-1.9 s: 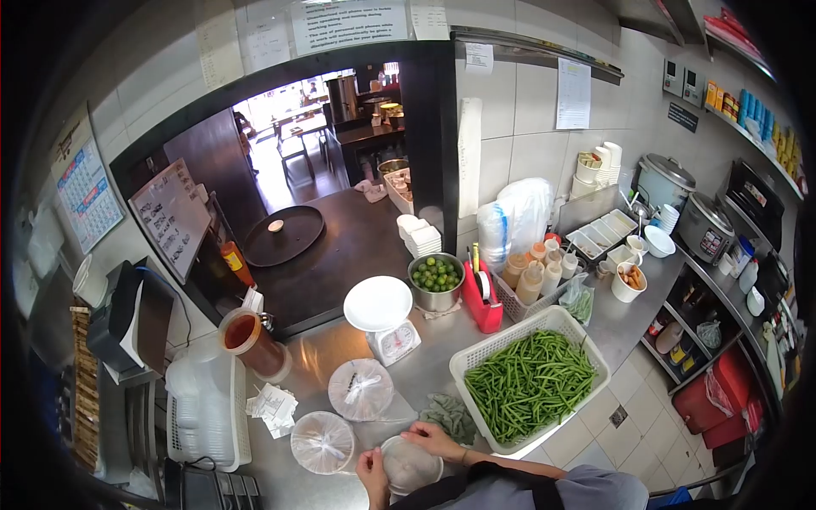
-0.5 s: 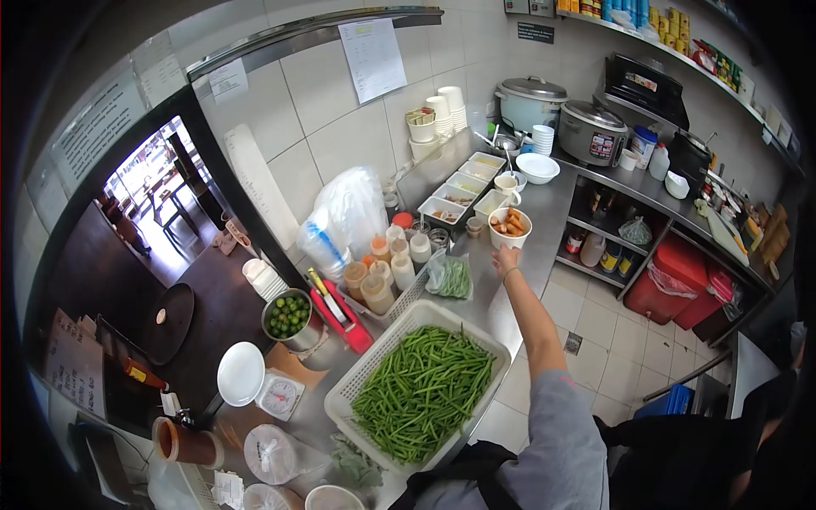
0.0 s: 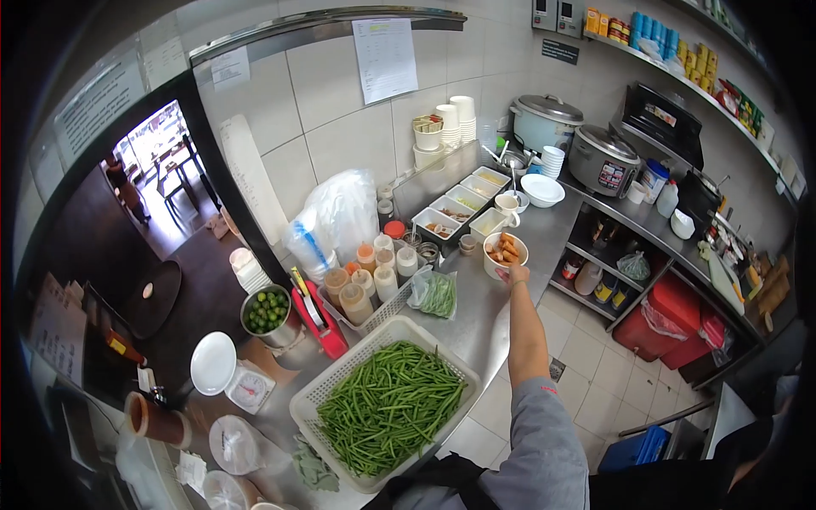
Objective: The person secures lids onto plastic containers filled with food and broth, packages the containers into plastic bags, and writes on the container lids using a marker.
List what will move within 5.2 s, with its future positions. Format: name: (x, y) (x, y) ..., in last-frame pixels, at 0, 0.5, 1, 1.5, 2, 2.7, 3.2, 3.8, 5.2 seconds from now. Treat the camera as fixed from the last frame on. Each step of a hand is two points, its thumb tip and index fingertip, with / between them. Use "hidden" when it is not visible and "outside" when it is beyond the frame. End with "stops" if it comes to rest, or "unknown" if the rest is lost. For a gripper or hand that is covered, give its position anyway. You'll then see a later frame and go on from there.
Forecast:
white paper tub of fried rolls: hidden (501, 273) (297, 451) (275, 501) (270, 493) stops
lidded white tub of pale food: (268, 506) (268, 506) outside outside outside stops
clear round plastic lid: hidden hidden hidden hidden hidden hidden (123, 471) (122, 440) (188, 461)

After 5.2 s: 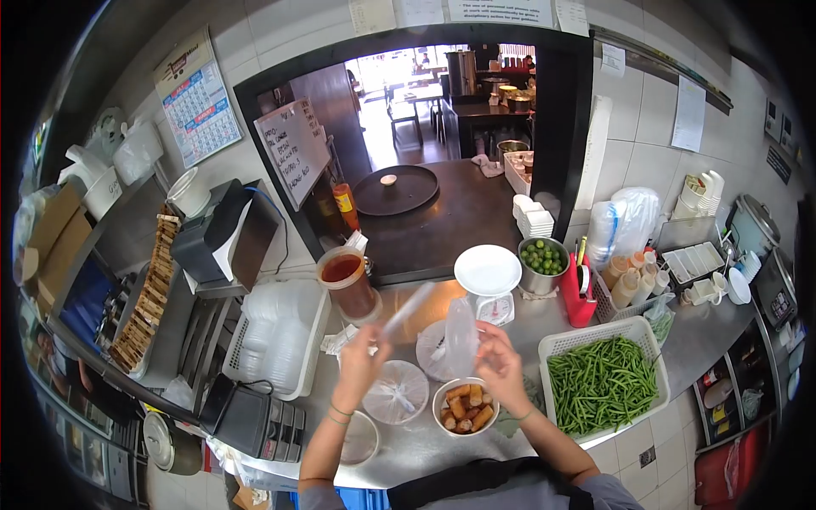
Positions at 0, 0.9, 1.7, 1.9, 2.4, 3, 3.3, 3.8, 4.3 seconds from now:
white paper tub of fried rolls: (465, 407) (465, 407) (465, 407) (468, 413) (475, 435) (476, 436) (477, 432) (488, 422) (488, 422)
clear round plastic lid: (460, 337) (494, 365) (467, 413) (468, 411) (474, 434) (476, 435) (477, 431) (488, 421) (488, 421)
left hand: (385, 343)/(379, 330) (453, 344)/(459, 319) (436, 416)/(438, 409) (441, 409)/(441, 403) (456, 411)/(453, 417) (456, 410)/(463, 409) (456, 410)/(458, 408) (460, 407)/(463, 403) (509, 380)/(514, 376)
right hand: (474, 363)/(478, 358) (545, 352)/(517, 341) (495, 396)/(489, 385) (490, 397)/(487, 384) (480, 405)/(495, 412) (478, 406)/(480, 406) (493, 405)/(486, 391) (548, 409)/(541, 385) (599, 329)/(599, 319)

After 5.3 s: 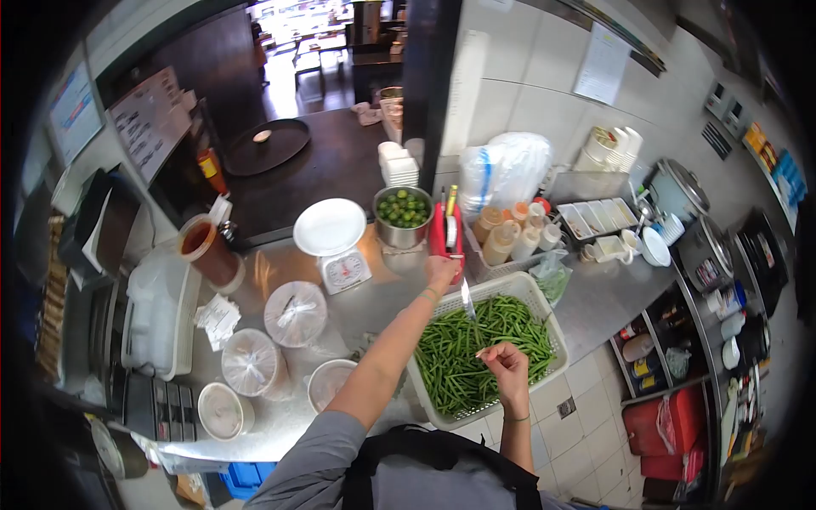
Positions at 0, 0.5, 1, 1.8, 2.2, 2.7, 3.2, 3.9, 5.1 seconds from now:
white paper tub of fried rolls: (331, 385) (331, 385) (331, 385) (334, 409) (279, 308) (286, 307) stops
clear round plastic lid: (331, 384) (331, 384) (331, 384) (334, 408) (277, 305) stops
strip of clear tape: (469, 310) (391, 357) (340, 392) (334, 409) hidden hidden hidden hidden hidden
strip of clear tape: hidden hidden hidden hidden hidden hidden (454, 242) (470, 328) (237, 417)
left hand: (457, 264)/(456, 268) (339, 309)/(316, 297) (308, 388)/(300, 386) (339, 435)/(314, 399) (294, 339)/(259, 314) (300, 370)/(302, 365) (446, 265)/(450, 273) (456, 267)/(452, 271) (216, 411)/(215, 411)
right hand: (485, 357)/(490, 358) (436, 391)/(428, 386) (374, 388)/(380, 388) (362, 394)/(353, 384) (297, 295)/(298, 279) (439, 272)/(442, 260) (459, 247)/(474, 238) (479, 357)/(481, 358) (262, 423)/(263, 427)

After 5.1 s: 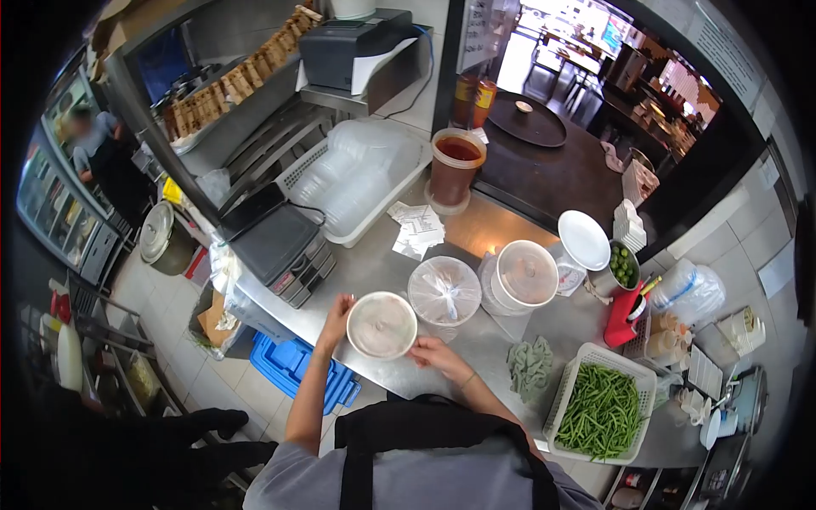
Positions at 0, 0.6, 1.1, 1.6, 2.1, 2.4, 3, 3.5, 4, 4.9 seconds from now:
lidded white tub of pale food: (381, 325) (407, 360) (462, 379) stops
yellow marker: (649, 286) (649, 286) (649, 286) (654, 282) (628, 292) (604, 344) (711, 380) (596, 269) (553, 254) (550, 251)
black marker cap: hidden hidden hidden hidden (619, 305) (591, 373) (544, 343) (489, 280) (493, 287) (493, 287)
left hand: (358, 303)/(354, 302) (374, 334)/(377, 330) (448, 338)/(442, 336) (543, 348)/(544, 348) (553, 357)/(554, 338) (591, 377)/(590, 387) (555, 352)/(544, 347) (516, 292)/(495, 280) (513, 289)/(500, 290) (512, 288)/(499, 291)
right hand: (410, 350)/(404, 353) (441, 383)/(435, 381) (500, 404)/(492, 392) (648, 273)/(648, 268) (649, 284)/(644, 280) (640, 339)/(634, 342) (747, 384)/(733, 391) (593, 250)/(580, 243) (526, 260)/(537, 267) (529, 258)/(536, 266)

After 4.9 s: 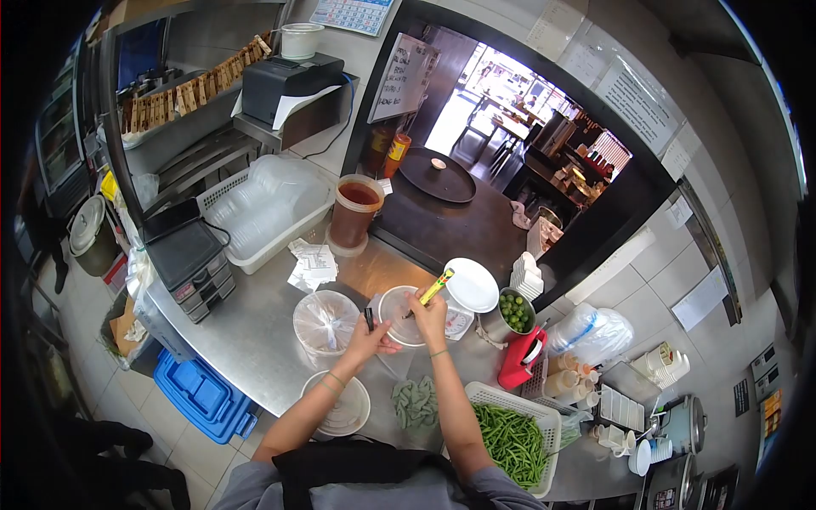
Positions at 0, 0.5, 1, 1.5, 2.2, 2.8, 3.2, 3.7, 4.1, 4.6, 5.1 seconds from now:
lidded white tub of pale food: (339, 404) (339, 404) (339, 404) (339, 404) (339, 404) (339, 404) (339, 404) (338, 401) (361, 398) (376, 396) (370, 398)
yellow marker: (431, 291) (432, 291) (437, 291) (439, 289) (442, 288) (443, 288) (460, 293) (422, 375) (405, 384) (450, 386) (438, 384)
black marker cap: (370, 319) (370, 320) (370, 319) (369, 318) (368, 319) (369, 319) (363, 318) (297, 379) (311, 386) (326, 373) (351, 373)
right hand: (408, 295)/(414, 303) (410, 295)/(417, 303) (412, 295)/(418, 304) (414, 294)/(422, 301) (417, 292)/(426, 300) (420, 291)/(424, 300) (437, 287)/(442, 297) (416, 369)/(409, 381) (382, 378)/(378, 385) (436, 375)/(429, 382) (414, 380)/(414, 386)

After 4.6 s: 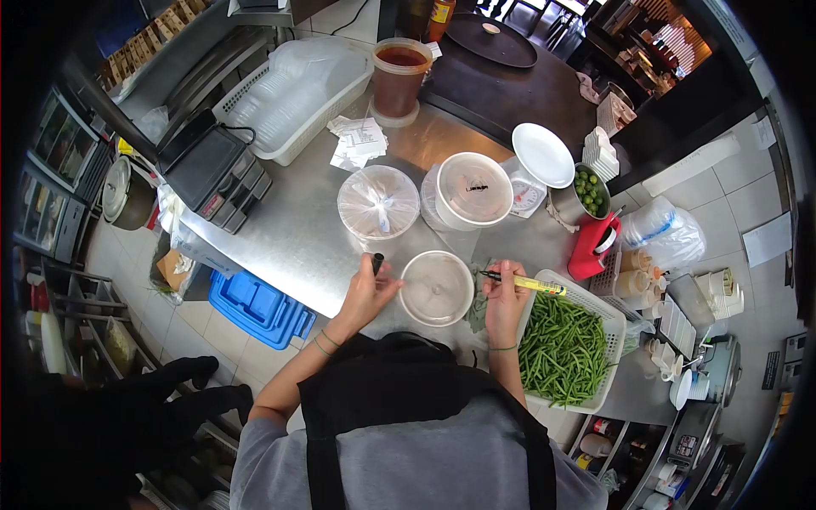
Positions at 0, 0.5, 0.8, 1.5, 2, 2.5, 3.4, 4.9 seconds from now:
lidded white tub of pale food: (436, 288) (430, 291) (434, 308) stops
yellow marker: (527, 282) (512, 279) (455, 298) (443, 302) (448, 300) (452, 299) (462, 294) (466, 292)
black marker cap: (377, 264) (406, 262) stops
left hand: (402, 287)/(381, 266) (403, 269)/(399, 257) (419, 277)/(411, 274) stops
right hand: (507, 264)/(499, 272) (481, 270)/(481, 277) (418, 296)/(428, 298) (416, 303)/(428, 309) (419, 300)/(430, 308) (425, 298)/(436, 306) (434, 293)/(443, 302) (441, 287)/(449, 298)

